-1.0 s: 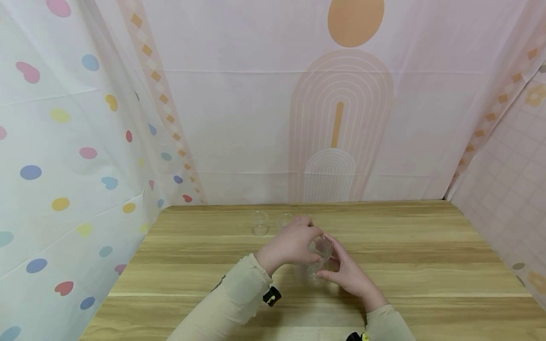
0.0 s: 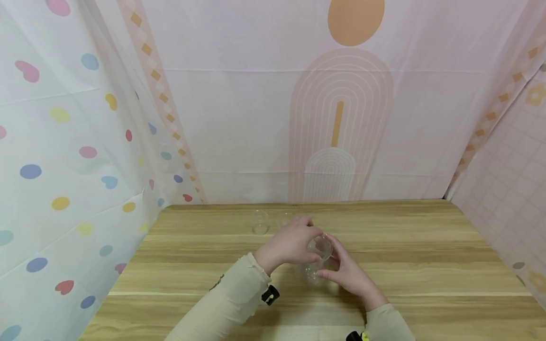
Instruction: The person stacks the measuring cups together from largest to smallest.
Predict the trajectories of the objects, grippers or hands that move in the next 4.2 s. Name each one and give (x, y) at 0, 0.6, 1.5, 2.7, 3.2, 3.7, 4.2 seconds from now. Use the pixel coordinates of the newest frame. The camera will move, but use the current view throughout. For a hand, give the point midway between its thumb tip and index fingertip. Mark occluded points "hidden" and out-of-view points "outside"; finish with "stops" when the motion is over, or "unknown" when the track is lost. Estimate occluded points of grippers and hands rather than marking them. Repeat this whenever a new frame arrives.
left hand: (308, 247) (308, 247) (309, 248) (309, 244) (307, 241) (299, 239) (286, 237)

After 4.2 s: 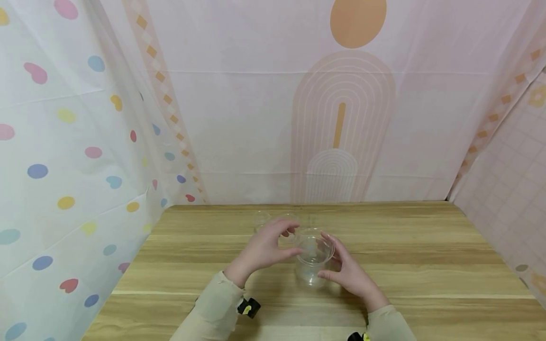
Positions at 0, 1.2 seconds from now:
left hand: (288, 238) (267, 221)

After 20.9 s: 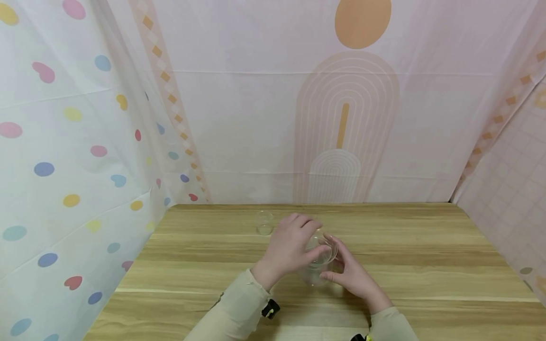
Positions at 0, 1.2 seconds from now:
left hand: (312, 236) (280, 222)

